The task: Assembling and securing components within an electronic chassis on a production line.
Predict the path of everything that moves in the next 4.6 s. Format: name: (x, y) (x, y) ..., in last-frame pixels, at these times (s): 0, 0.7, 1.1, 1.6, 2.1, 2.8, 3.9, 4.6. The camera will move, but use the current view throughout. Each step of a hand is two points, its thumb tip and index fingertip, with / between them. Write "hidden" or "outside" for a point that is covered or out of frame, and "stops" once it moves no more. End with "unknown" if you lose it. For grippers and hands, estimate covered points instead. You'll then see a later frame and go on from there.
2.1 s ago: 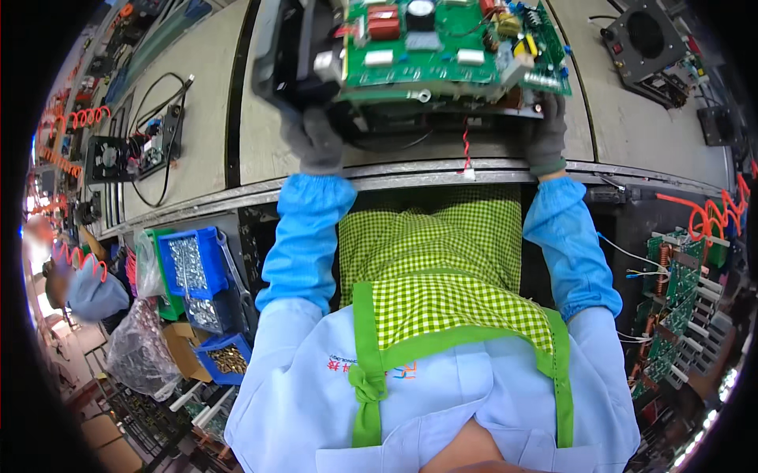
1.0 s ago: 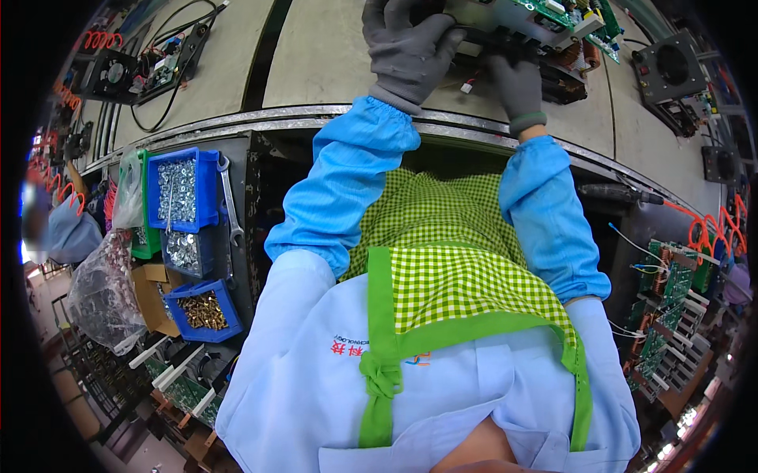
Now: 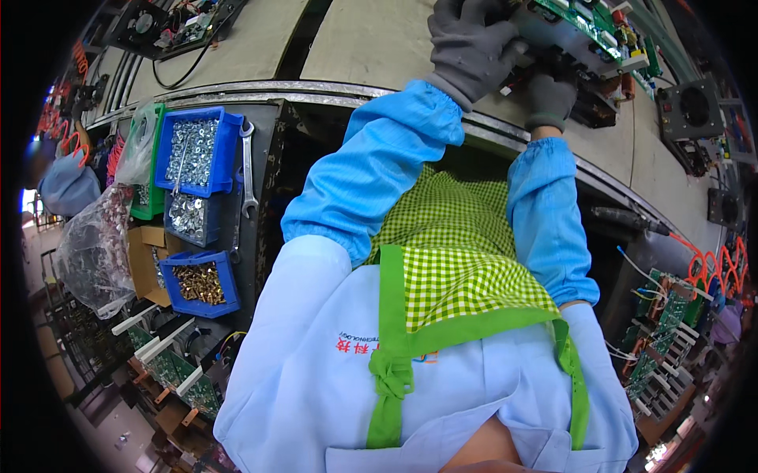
open grey metal chassis with green circuit boards: (563, 53) (566, 49) (562, 52) (549, 46) (531, 27) (532, 30) (558, 24) (558, 24)
grey pneumatic screwdriver with orange coiled hose: (621, 218) (621, 218) (621, 218) (621, 218) (621, 218) (621, 218) (637, 163) (477, 157)
left hand: (516, 43)/(507, 30) (507, 49)/(499, 37) (512, 54)/(501, 42) (441, 61)/(424, 20) (437, 29)/(423, 20) outside (596, 178)/(606, 122) (460, 162)/(489, 128)
right hand: (541, 62)/(546, 59) (549, 69)/(547, 60) (549, 70)/(547, 59) (600, 134)/(620, 125) (581, 100)/(589, 90) (622, 113)/(631, 109) (644, 206)/(659, 175) (500, 218)/(518, 159)

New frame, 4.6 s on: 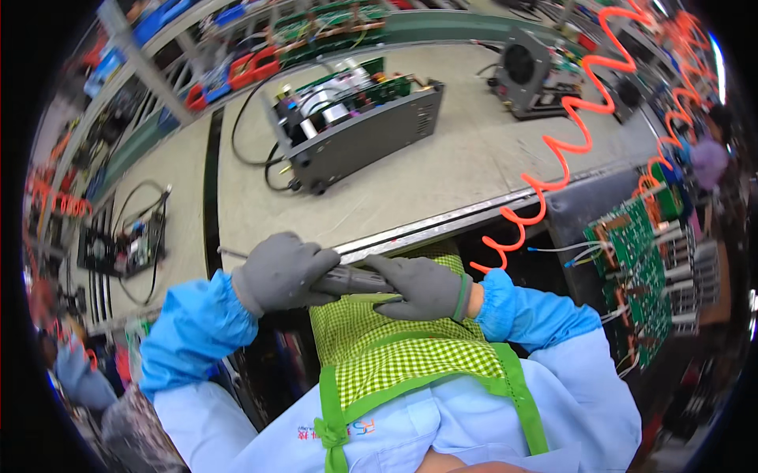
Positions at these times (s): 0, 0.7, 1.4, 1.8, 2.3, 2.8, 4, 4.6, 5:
grey pneumatic screwdriver with orange coiled hose: (343, 280) (393, 227) (381, 233) (377, 230) (383, 231) (382, 247) (418, 199) stops
left hand: (326, 296)/(328, 263) (323, 168)/(311, 125) (329, 152)/(309, 141) (328, 151)/(310, 135) (323, 157)/(307, 135) (287, 172)/(304, 185) (306, 137)/(315, 132) (305, 144)/(317, 140) (307, 149)/(314, 139)
right hand: (382, 311)/(369, 263) (399, 278)/(400, 265) (388, 269)/(384, 261) (398, 238)/(376, 261) (403, 249)/(383, 263) (411, 295)/(394, 273) (324, 102)/(314, 88) (327, 134)/(329, 134) (325, 137)/(330, 135)

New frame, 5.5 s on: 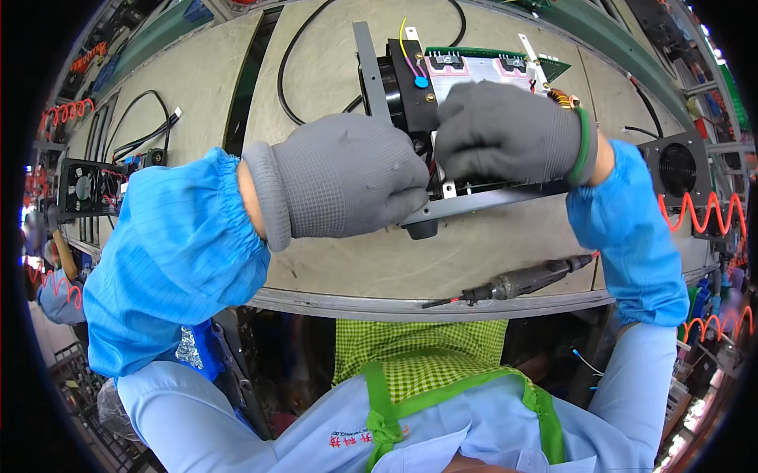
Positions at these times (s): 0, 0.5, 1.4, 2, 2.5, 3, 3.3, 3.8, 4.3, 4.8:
left hand: (404, 203)/(395, 194) (399, 248)/(397, 223) (404, 271)/(424, 234) (405, 259)/(430, 232) (399, 252)/(431, 222) (396, 251)/(416, 231) (398, 242)/(416, 214) (401, 243)/(412, 223) (405, 250)/(430, 224) (402, 263)/(430, 233)
right hand: (460, 173)/(457, 160) (467, 188)/(471, 181) (468, 167)/(459, 162) (454, 181)/(439, 176) (455, 160)/(437, 153) (452, 148)/(430, 144) (455, 168)/(449, 152) (462, 179)/(462, 170) (479, 184)/(480, 175) (462, 197)/(426, 182)

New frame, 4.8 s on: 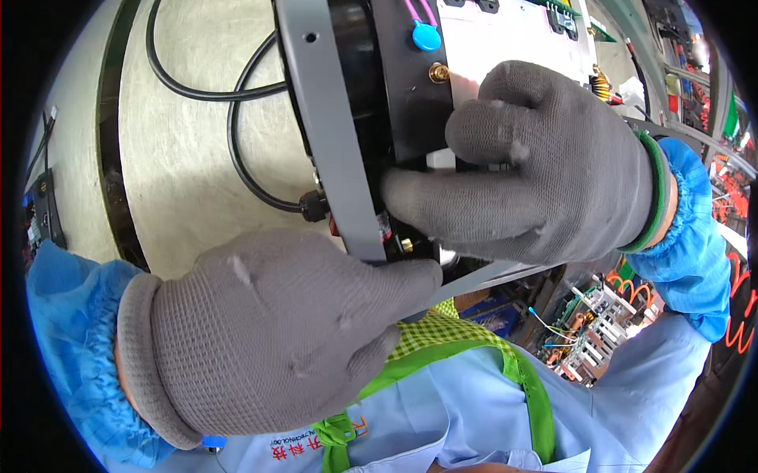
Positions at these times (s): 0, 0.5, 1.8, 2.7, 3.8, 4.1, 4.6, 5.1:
grey pneumatic screwdriver with orange coiled hose: (492, 263) (492, 263) (492, 263) hidden (464, 250) (436, 343) (419, 391) (429, 367)
left hand: (389, 340)/(420, 277) (364, 346)/(404, 284) (321, 345)/(338, 275) (348, 342)/(374, 266) (166, 150)/(164, 122) (188, 169)/(188, 114) (223, 255)/(265, 203) (327, 233)/(354, 202)
right hand: (465, 214)/(419, 206) (488, 214)/(423, 177) (445, 246)/(429, 230) (457, 222)/(451, 200) (489, 253)/(483, 225) (453, 344)/(455, 311) (413, 401)/(398, 362) (413, 387)/(404, 355)

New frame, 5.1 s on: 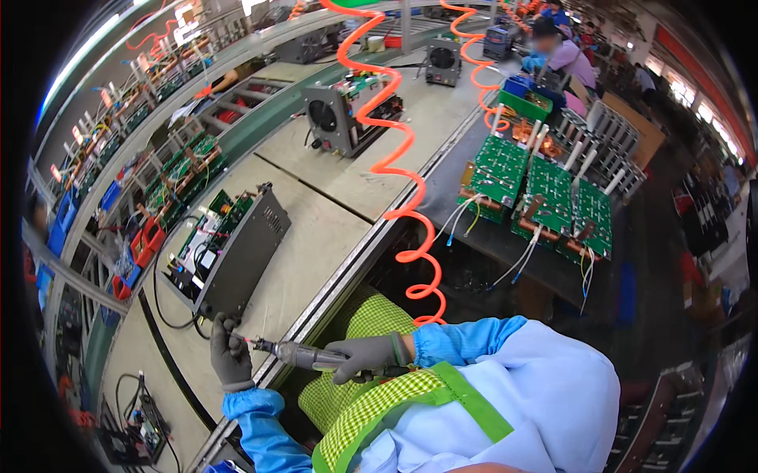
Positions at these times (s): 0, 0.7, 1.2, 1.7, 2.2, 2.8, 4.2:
grey pneumatic screwdriver with orange coiled hose: (306, 356) (302, 335) (290, 331) (293, 331) (292, 331) (294, 326) (409, 252)
left hand: (212, 329)/(218, 318) (180, 307)/(178, 305) (196, 291)/(203, 274) (200, 293)/(208, 279) (201, 290)/(209, 277) (200, 291)/(209, 279) (194, 284)/(199, 268)
right hand: (338, 386)/(327, 374) (329, 358)/(317, 354) (315, 351)/(302, 347) (318, 350)/(304, 347) (316, 349)/(303, 347) (315, 343)/(305, 340) (423, 249)/(425, 229)

